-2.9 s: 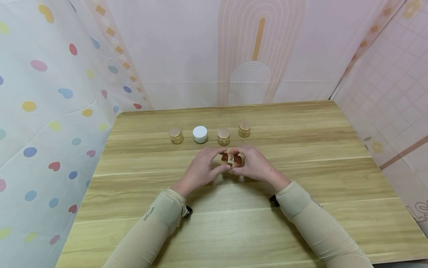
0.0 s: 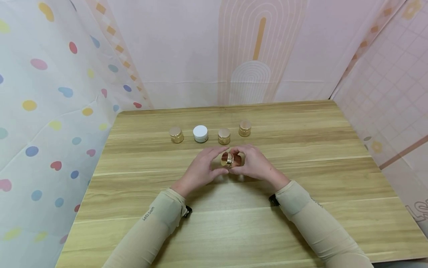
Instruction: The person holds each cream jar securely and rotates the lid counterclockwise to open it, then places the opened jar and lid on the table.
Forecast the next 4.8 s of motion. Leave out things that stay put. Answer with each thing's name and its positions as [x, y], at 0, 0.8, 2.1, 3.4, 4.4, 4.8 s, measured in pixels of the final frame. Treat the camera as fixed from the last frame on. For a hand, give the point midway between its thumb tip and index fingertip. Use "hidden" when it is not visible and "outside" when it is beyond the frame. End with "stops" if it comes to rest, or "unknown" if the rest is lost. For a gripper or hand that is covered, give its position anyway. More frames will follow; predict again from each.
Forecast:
gold jar lid: [227, 160] [227, 159] [226, 159] [213, 155] [210, 158] [210, 158]
left hand: [218, 158] [218, 158] [217, 159] [208, 155] [203, 158] [203, 158]

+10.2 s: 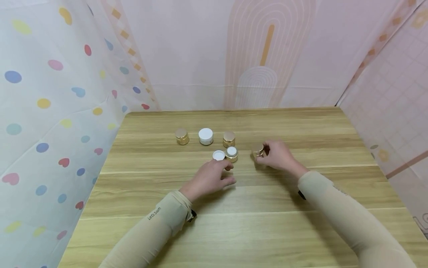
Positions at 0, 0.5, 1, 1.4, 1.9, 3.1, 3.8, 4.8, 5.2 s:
gold cream jar: [259, 155] [251, 175] [246, 174] [243, 174] [244, 170] stops
gold jar lid: [257, 150] [244, 173] [236, 172] stops
right hand: [249, 157] [236, 177] [227, 177] [225, 175] [226, 172] stops

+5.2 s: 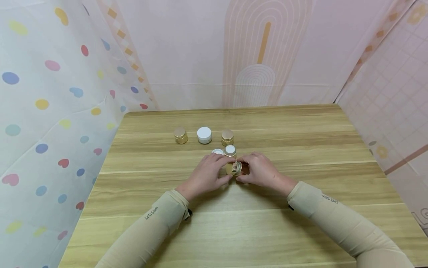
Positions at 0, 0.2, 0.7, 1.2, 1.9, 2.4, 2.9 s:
gold cream jar: [243, 168] [244, 168] [244, 168] [238, 167] [234, 165] stops
gold jar lid: [233, 169] [233, 169] [232, 169] [226, 168] [218, 169] stops
left hand: [223, 168] [223, 168] [223, 168] [219, 168] [207, 171] [209, 171] [207, 173]
right hand: [227, 170] [227, 170] [227, 170] [227, 169] [222, 168] [222, 168] [233, 152]

